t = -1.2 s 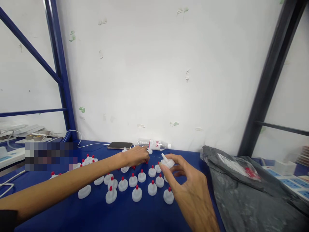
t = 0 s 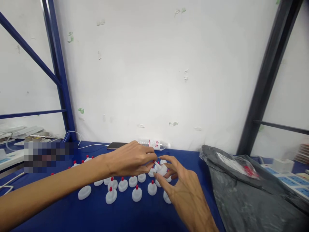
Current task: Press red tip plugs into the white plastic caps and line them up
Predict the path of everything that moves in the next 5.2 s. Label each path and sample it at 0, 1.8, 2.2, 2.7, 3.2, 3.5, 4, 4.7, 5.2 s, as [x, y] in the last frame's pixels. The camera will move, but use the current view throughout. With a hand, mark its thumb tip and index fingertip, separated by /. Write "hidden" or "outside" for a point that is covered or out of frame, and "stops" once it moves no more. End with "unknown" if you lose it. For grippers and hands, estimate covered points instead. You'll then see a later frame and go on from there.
white plastic cap: [162, 169] hidden [175, 186] stops
white plastic cap: hidden hidden hidden [141, 153] [173, 158] [182, 157] [178, 160] [175, 161] [176, 159]
red tip plug: [155, 162] hidden [176, 180] stops
right hand: [159, 174]/[159, 160] [191, 157]/[192, 149] [194, 156]/[193, 149] [188, 157]/[186, 153] [172, 160]/[173, 152] [179, 158]/[181, 153] [174, 161]/[177, 155] [171, 163]/[170, 156] [178, 159]/[182, 148]

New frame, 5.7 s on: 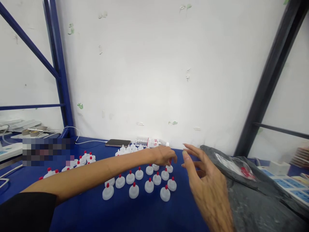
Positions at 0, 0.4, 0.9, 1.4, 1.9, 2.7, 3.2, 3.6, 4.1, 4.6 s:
white plastic cap: hidden hidden [127, 158] [159, 159] [172, 158] [168, 164] [162, 170] [161, 172] [151, 210] [151, 207]
red tip plug: hidden hidden hidden hidden hidden hidden hidden [158, 165] [155, 181] [152, 199]
left hand: [172, 165]/[173, 163] [141, 153]/[141, 150] [123, 162]/[127, 153] [161, 156]/[158, 156] [142, 159]/[143, 161] [133, 161]/[135, 161] [153, 163]/[160, 164] [155, 167]/[160, 169] [150, 206]/[152, 209] [127, 159]/[136, 156]
right hand: [185, 154]/[185, 147] [187, 154]/[185, 149] [183, 155]/[182, 151] [158, 165]/[159, 154] [167, 159]/[168, 153] [164, 165]/[167, 152] [158, 175]/[162, 149] [156, 177]/[159, 151] [168, 161]/[168, 152] [172, 158]/[169, 153]

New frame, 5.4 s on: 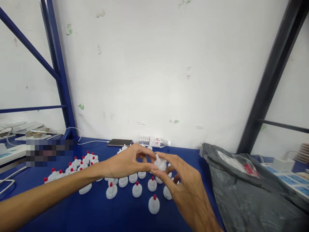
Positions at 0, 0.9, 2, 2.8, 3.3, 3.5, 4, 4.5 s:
white plastic cap: [160, 164] [163, 165] [147, 172] [145, 184] stops
white plastic cap: hidden hidden hidden hidden hidden hidden [131, 147] [161, 163]
left hand: [159, 169]/[159, 168] [130, 161]/[134, 162] [150, 167]/[150, 167] [146, 181]/[148, 179] [132, 150]/[133, 149] [131, 151]/[132, 149] [134, 147]/[132, 148] [159, 153]/[160, 153]
right hand: [157, 170]/[155, 156] [159, 169]/[160, 155] [164, 163]/[166, 147] [165, 164]/[162, 151] [165, 165]/[161, 154] [165, 165]/[161, 156] [165, 165]/[160, 157] [159, 168]/[158, 153]

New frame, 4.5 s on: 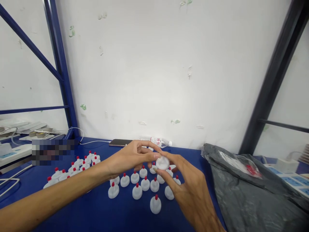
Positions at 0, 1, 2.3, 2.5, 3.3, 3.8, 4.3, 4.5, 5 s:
white plastic cap: [162, 163] [159, 168] [125, 199] stops
white plastic cap: hidden hidden hidden hidden [122, 153] [157, 165] [157, 165] [155, 166] [148, 173]
red tip plug: hidden [146, 149] hidden hidden [126, 191] stops
left hand: [161, 153]/[161, 153] [146, 150]/[147, 152] [128, 193]/[127, 194] [128, 188]/[131, 183] [125, 152]/[124, 153] [141, 155]/[141, 157] [122, 164]/[122, 166] [126, 156]/[126, 157] [141, 170]/[145, 168]
right hand: [161, 168]/[159, 153] [158, 173]/[160, 150] [155, 172]/[156, 152] [156, 172]/[154, 153] [158, 170]/[154, 158] [156, 171]/[154, 155] [158, 171]/[155, 156] [156, 174]/[156, 160] [150, 180]/[148, 165]

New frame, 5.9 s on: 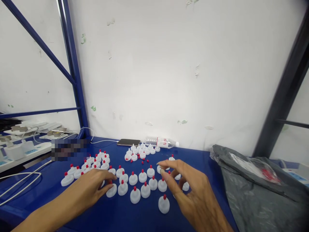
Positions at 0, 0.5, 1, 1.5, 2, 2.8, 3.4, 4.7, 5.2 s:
white plastic cap: hidden hidden [129, 152] [143, 156] [164, 164] [165, 165] [154, 174] [102, 190] [102, 190]
red tip plug: [122, 179] [111, 183] stops
red tip plug: hidden hidden hidden hidden hidden hidden [148, 168] [101, 183] [101, 183]
left hand: [111, 183]/[115, 181] [131, 158]/[130, 150] [131, 156]/[130, 152] [144, 156]/[137, 155] [150, 161]/[149, 166] [131, 164]/[134, 167] [150, 164]/[149, 164] [122, 159]/[123, 158] [140, 149]/[140, 152]
right hand: [166, 174]/[159, 167] [168, 174]/[160, 168] [168, 173]/[160, 167] [162, 175]/[158, 162] [161, 169]/[161, 161] [164, 170]/[163, 159] [155, 179]/[155, 153] [172, 166]/[169, 151] [170, 166]/[166, 156]

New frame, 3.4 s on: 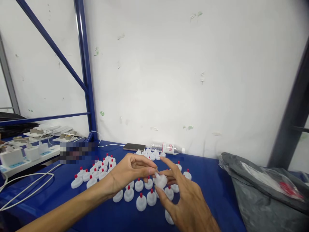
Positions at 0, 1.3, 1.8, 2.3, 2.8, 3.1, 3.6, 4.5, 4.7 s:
white plastic cap: [161, 180] [110, 193] stops
white plastic cap: hidden hidden [147, 154] [185, 168] [187, 170] [187, 170] [197, 167] [187, 172] [182, 173]
red tip plug: [156, 173] [110, 186] stops
left hand: [157, 170]/[157, 169] [130, 164]/[130, 162] [146, 154]/[146, 157] [160, 159]/[162, 157] [157, 164]/[159, 165] [174, 162]/[174, 161] [178, 162]/[179, 161] [180, 168]/[183, 171] [178, 169]/[180, 172]
right hand: [162, 186]/[162, 159] [180, 173]/[177, 158] [177, 173]/[173, 162] [175, 171]/[176, 158] [177, 171]/[176, 161] [176, 173]/[177, 164] [180, 169]/[182, 161] [214, 164]/[212, 154] [210, 164]/[208, 155]

